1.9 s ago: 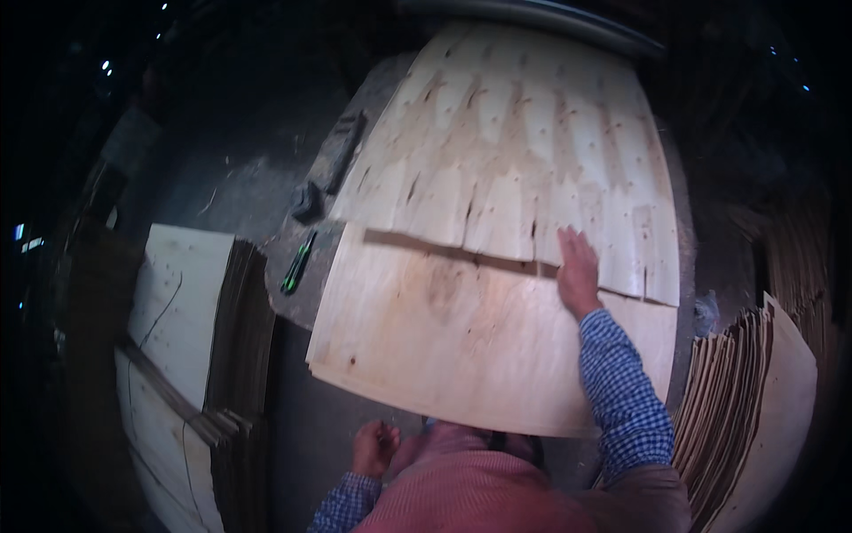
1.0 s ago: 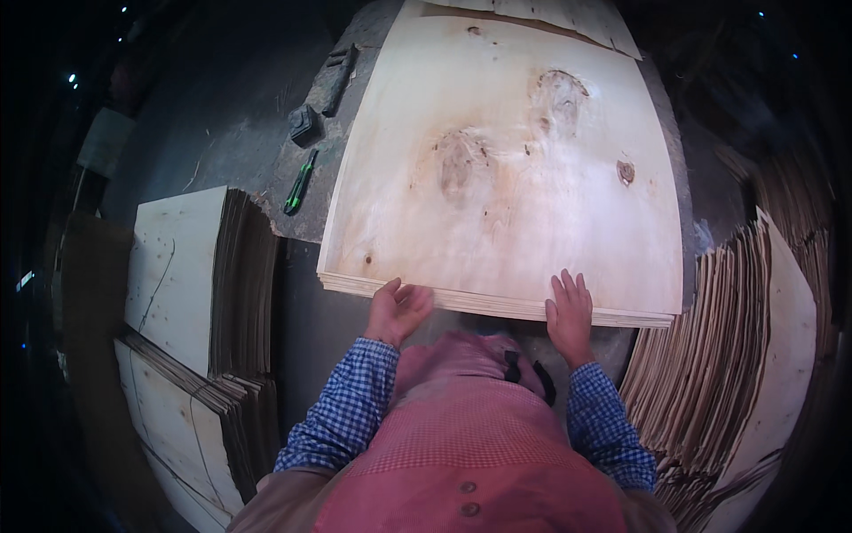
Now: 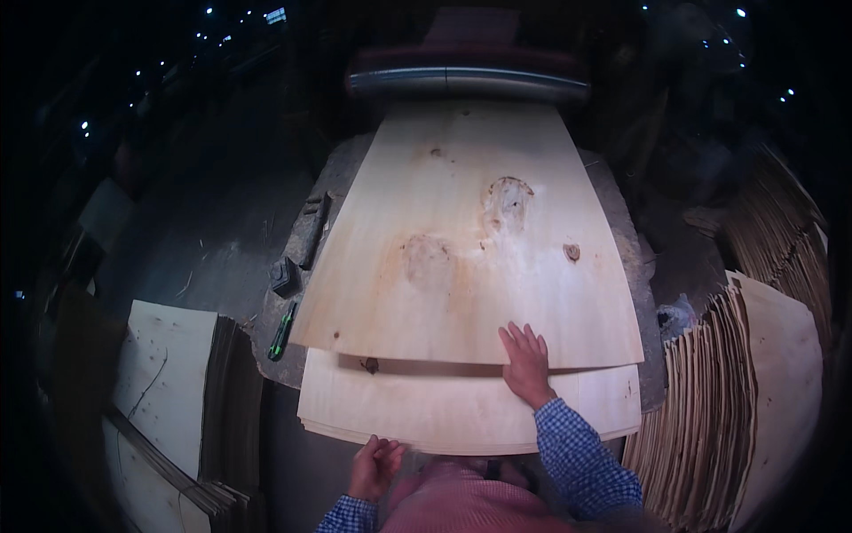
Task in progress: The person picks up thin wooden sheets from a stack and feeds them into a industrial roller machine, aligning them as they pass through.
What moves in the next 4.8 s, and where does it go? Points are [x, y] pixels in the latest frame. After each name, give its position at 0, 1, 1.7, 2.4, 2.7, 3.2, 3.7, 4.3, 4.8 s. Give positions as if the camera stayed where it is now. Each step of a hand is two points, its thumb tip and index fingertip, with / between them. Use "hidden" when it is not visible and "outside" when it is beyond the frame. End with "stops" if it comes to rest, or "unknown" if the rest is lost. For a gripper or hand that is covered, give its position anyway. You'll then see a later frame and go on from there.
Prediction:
veneer sheet with two large knots: [469, 227] [498, 192] hidden hidden hidden hidden hidden hidden hidden
pale knotted veneer sheet: [459, 406] [442, 338] [473, 310] [479, 192] [458, 165] [458, 165] [458, 165] hidden hidden
pale veneer sheet with central knot: hidden hidden hidden [463, 368] [458, 331] [449, 306] [451, 282] [479, 216] [481, 172]
left hand: [373, 433]/[385, 439] [368, 410]/[378, 410] [371, 466]/[379, 454] [309, 401]/[307, 398] [319, 393]/[314, 395] [306, 391]/[310, 390] [290, 413]/[297, 406] [307, 392]/[308, 392] [303, 394]/[302, 396]
right hand: [511, 362]/[505, 330] [511, 443]/[512, 414] [543, 485]/[535, 457] [532, 300]/[525, 274] [521, 276]/[523, 255] [515, 437]/[526, 406] [535, 451]/[532, 418] [527, 349]/[514, 317] [501, 285]/[507, 263]

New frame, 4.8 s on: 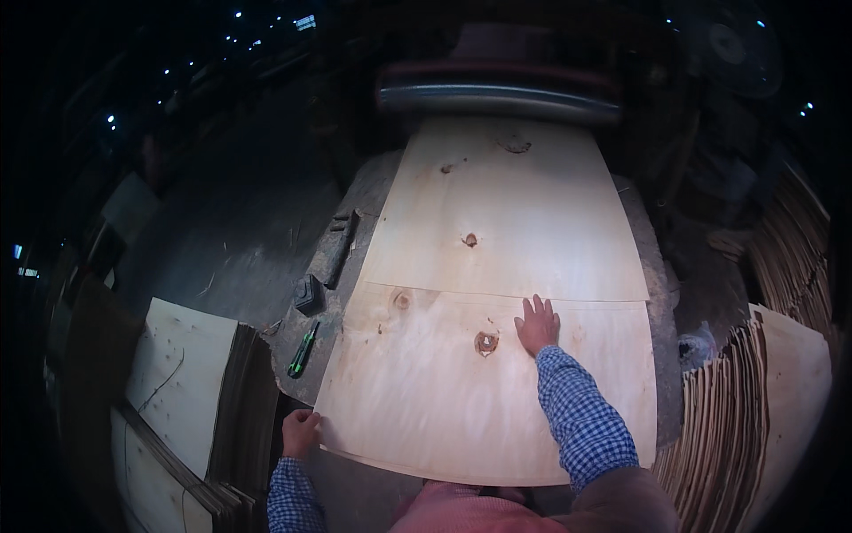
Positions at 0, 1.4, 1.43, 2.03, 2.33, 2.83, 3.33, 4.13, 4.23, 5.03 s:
veneer sheet with round knot: [479, 380] [483, 293] [484, 285] [492, 223] [496, 198] [496, 198] [496, 198] hidden hidden hidden
veneer sheet with chipped edge: hidden [459, 461] [459, 461] [459, 461] [455, 366] [420, 378] [454, 352] [484, 230] [476, 224] [473, 178]
veneer sheet with orange stain: hidden hidden hidden hidden hidden hidden hidden [461, 388] [461, 388] [470, 329]
left hand: [318, 418]/[316, 419] [284, 393]/[296, 398] [278, 385]/[292, 390] [324, 424]/[322, 422] [328, 422]/[325, 421] [285, 408]/[303, 396] [292, 443]/[302, 439] [308, 426]/[309, 423] [319, 424]/[317, 420] [314, 392]/[327, 388]
right hand: [519, 324]/[527, 303] [530, 456]/[527, 419] [532, 447]/[529, 409] [523, 303]/[523, 279] [525, 354]/[531, 332] [522, 483]/[527, 451] [505, 513]/[500, 482] [524, 313]/[520, 286] [516, 303]/[522, 275] [501, 488]/[512, 456]

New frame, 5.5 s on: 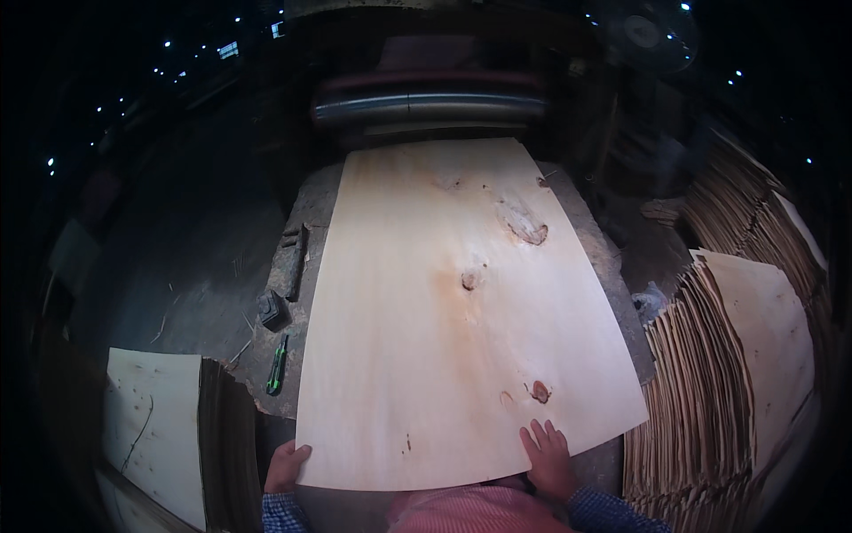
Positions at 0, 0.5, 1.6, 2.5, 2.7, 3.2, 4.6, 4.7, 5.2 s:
veneer sheet with orange stain: [455, 300] [473, 281] [474, 281] [478, 277] [479, 276] [477, 270] [440, 266] [446, 264] [446, 261]
left hand: [304, 446]/[312, 445] [332, 458]/[343, 471] [359, 445]/[366, 436] [366, 444]/[379, 440] [369, 444]/[382, 439] [371, 456]/[384, 452] [350, 453]/[366, 454] [346, 451]/[364, 451] [343, 453]/[354, 459]
right hand: [530, 464]/[526, 433] [523, 430]/[526, 402] [591, 345]/[609, 338] [590, 347]/[612, 337] [588, 351]/[612, 338] [592, 356]/[614, 339] unknown

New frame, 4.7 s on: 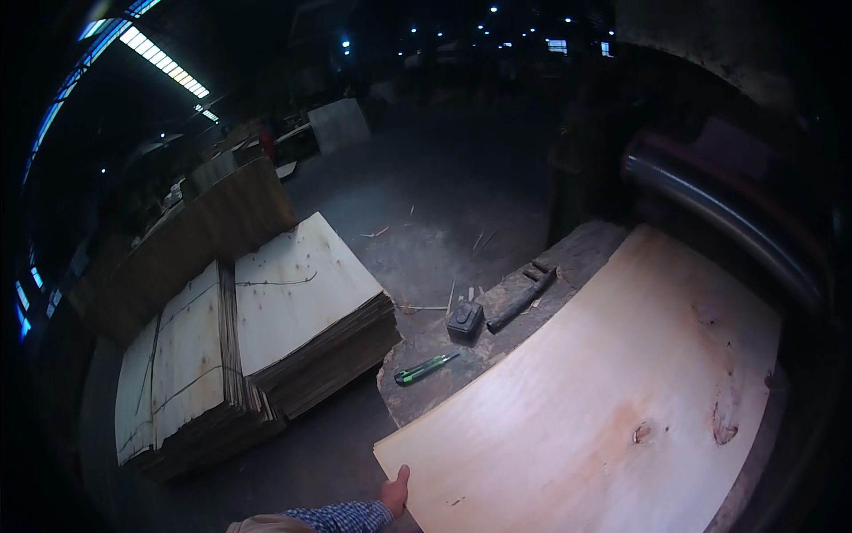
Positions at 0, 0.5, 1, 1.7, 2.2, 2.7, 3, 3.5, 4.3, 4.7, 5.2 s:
veneer sheet with orange stain: [632, 424] [640, 421] [655, 404] [613, 461] [430, 382] stops
bunch of white brown-spotted veneer sheets: [301, 290] [301, 290] [301, 290] [301, 290] [301, 290] [301, 290] [301, 290] [304, 297] [290, 294] [287, 309] [281, 361]
left hand: [401, 466]/[413, 477] [396, 465]/[400, 473] [393, 468]/[399, 490] [412, 458]/[417, 466] [398, 498]/[406, 500] [263, 531]/outside outside [245, 467]/[259, 474] [241, 340]/[250, 347] [235, 364]/[244, 366] [204, 460]/[209, 466]
right hand: outside outside outside outside outside [364, 489]/[380, 482] [360, 441]/[371, 440] [311, 366]/[317, 374] [300, 341]/[300, 348] [306, 363]/[305, 370] [368, 394]/[384, 387]

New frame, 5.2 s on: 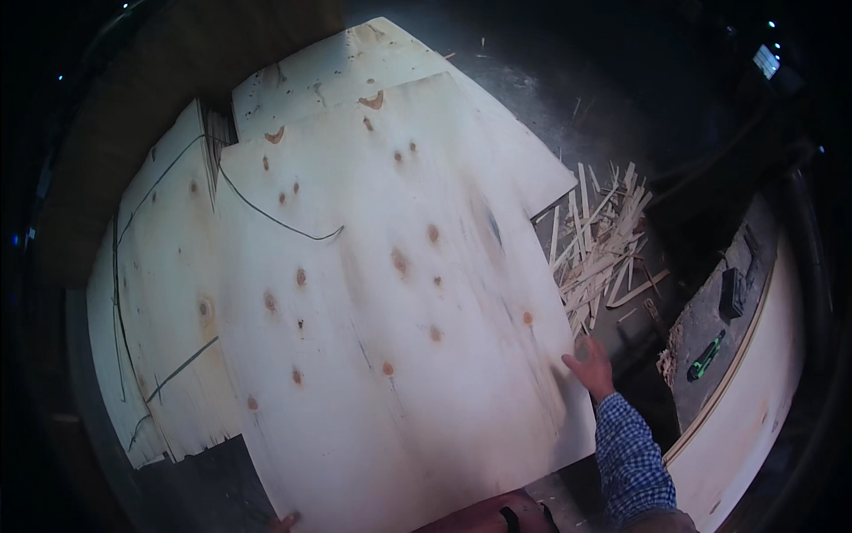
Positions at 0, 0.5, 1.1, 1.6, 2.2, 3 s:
bunch of white brown-spotted veneer sheets: [393, 306] [396, 305] [405, 430] [580, 452] [748, 456] [745, 416]
left hand: [299, 519]/[301, 513] [279, 454]/[274, 444] [279, 523]/[275, 504] outside [739, 498]/[741, 476] [687, 434]/[680, 415]
right hand: [568, 356]/[583, 342] [553, 364]/[548, 360] [580, 513]/[581, 496] outside unknown

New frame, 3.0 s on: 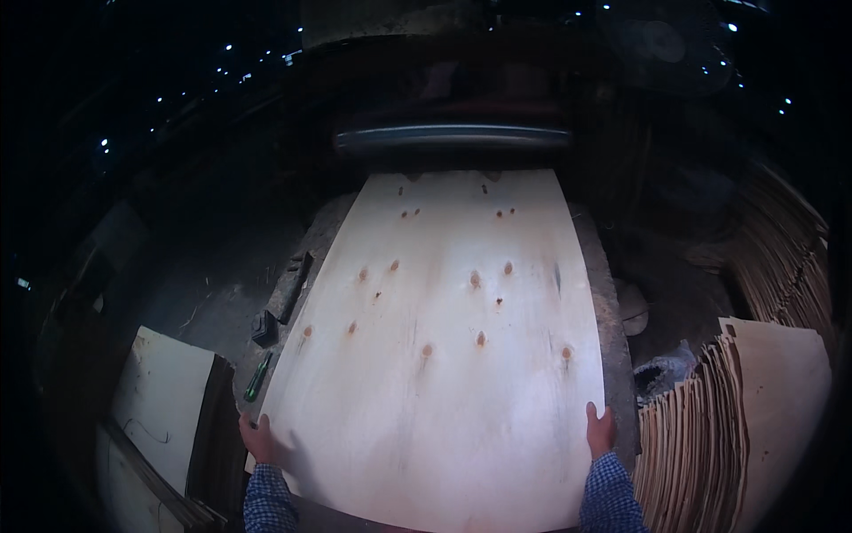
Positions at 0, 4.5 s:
bunch of white brown-spotted veneer sheets: [446, 326] [415, 323]
left hand: [264, 417]/[247, 411] [357, 460]/[368, 456]
right hand: [591, 405]/[601, 410] [575, 472]/[592, 455]

